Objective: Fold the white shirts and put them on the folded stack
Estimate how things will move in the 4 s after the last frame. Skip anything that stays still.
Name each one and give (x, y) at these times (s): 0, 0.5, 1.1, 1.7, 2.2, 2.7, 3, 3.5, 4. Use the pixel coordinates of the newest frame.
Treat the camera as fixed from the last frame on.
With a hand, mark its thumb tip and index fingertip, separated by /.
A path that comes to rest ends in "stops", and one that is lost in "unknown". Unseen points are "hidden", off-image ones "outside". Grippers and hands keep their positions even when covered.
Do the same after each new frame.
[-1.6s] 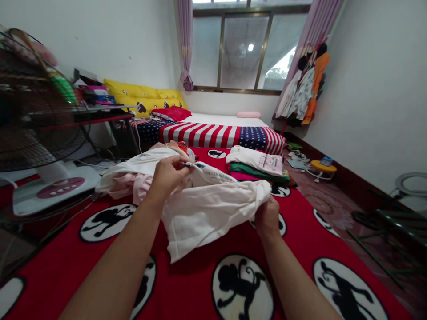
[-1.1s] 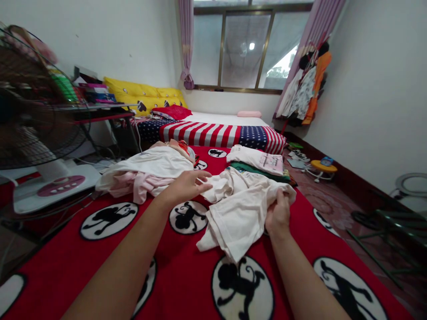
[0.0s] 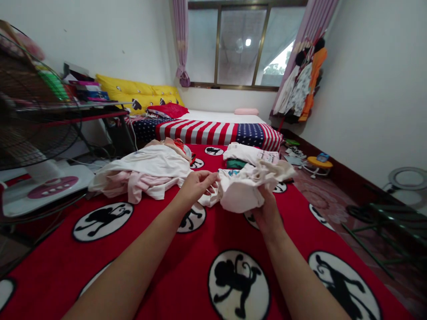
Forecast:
white T-shirt: (244, 185) (256, 180) (242, 181) (215, 168) (226, 176) (226, 189) (215, 240) (215, 244) (212, 236)
left hand: (221, 173)/(220, 181) (216, 205)/(217, 181) (190, 173)/(191, 170) (157, 149)/(144, 139) (199, 174)/(199, 170) (191, 181)/(194, 178) (192, 184)/(190, 175) (192, 194)/(192, 185) unknown
right hand: (259, 181)/(253, 178) (272, 185)/(280, 183) (285, 180)/(280, 178) (286, 178)/(275, 172) (237, 206)/(236, 192) (232, 223)/(226, 224) (233, 206)/(223, 200) (237, 207)/(238, 194) (260, 193)/(262, 183)

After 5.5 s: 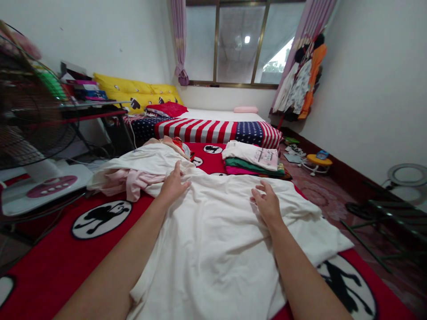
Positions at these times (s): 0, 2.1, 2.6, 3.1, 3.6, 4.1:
white T-shirt: (220, 236) (221, 231) (220, 230) (252, 233) (235, 247) (216, 235)
right hand: (252, 188)/(259, 180) (260, 183)/(274, 169) (243, 192)/(246, 182) (234, 196)/(236, 187) (257, 181)/(255, 183) (212, 162)/(214, 148)

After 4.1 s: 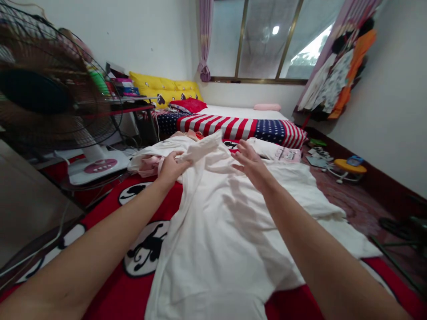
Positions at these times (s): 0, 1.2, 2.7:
white T-shirt: (234, 222) (240, 227) (249, 202)
left hand: (194, 164)/(187, 156) (178, 181)/(181, 178) (209, 237)/(214, 205)
right hand: (237, 154)/(238, 142) outside (332, 218)/(328, 209)

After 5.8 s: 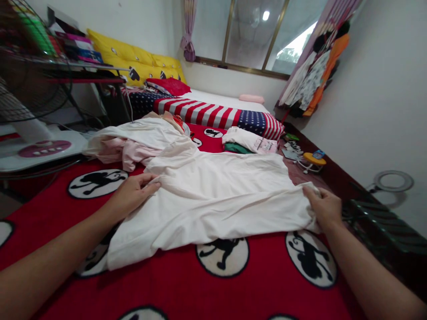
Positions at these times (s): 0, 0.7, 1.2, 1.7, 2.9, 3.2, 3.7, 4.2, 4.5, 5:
white T-shirt: (219, 196) (225, 194) (229, 199) (230, 193) (227, 191) (229, 192) (232, 193) (234, 196) (234, 195) (228, 191)
left hand: (165, 185)/(164, 184) (155, 199)/(165, 184) (125, 267)/(140, 257) (129, 224)/(131, 228) (156, 198)/(153, 198) (156, 199)/(168, 181) (156, 200)/(168, 183) (155, 202)/(172, 184) (156, 201)/(163, 182) (124, 244)/(117, 245)
right hand: (302, 189)/(304, 192) (178, 233)/(171, 209) (187, 245)/(188, 247) (190, 198)/(182, 197) (210, 202)/(212, 198) (192, 179)/(192, 183) (202, 186)/(195, 181) (198, 175)/(194, 172) (172, 180)/(175, 174) (189, 226)/(190, 221)

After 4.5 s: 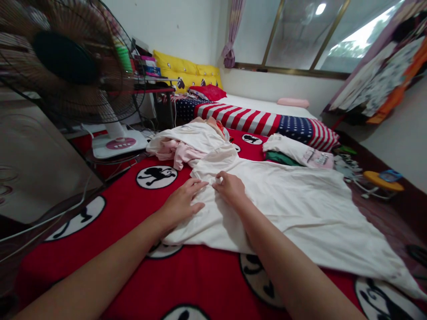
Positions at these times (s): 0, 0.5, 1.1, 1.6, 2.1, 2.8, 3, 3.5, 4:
white T-shirt: (279, 212) (278, 207) (270, 209) (258, 205) (256, 204) (256, 204) (260, 206) (268, 208) (261, 210)
left hand: (201, 202)/(208, 185) (179, 237)/(171, 236) (183, 219)/(180, 210) (253, 235)/(261, 213) (252, 236)/(260, 215) unknown
right hand: (214, 184)/(217, 178) (235, 235)/(237, 231) (268, 252)/(262, 253) (354, 239)/(350, 235) (387, 274)/(405, 292) (413, 268)/(410, 262) (401, 266)/(398, 268) (289, 202)/(287, 203) (293, 202)/(289, 204)

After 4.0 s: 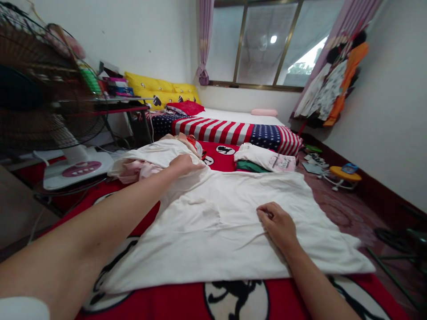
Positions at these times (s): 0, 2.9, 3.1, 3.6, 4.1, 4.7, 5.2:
white T-shirt: (237, 222) (224, 234) (224, 233) (235, 236) (240, 237) (245, 238) (245, 238)
left hand: (206, 166)/(194, 167) (186, 256)/(195, 244) (189, 240)/(190, 247) (180, 200)/(178, 205) (176, 190)/(175, 194) (170, 189)/(169, 187) (167, 184)/(169, 184)
right hand: (260, 211)/(258, 212) (323, 213)/(332, 208) (334, 209)/(333, 205) (250, 230)/(246, 220) (185, 259)/(175, 257) (186, 261)/(174, 260) (177, 271)/(172, 260)

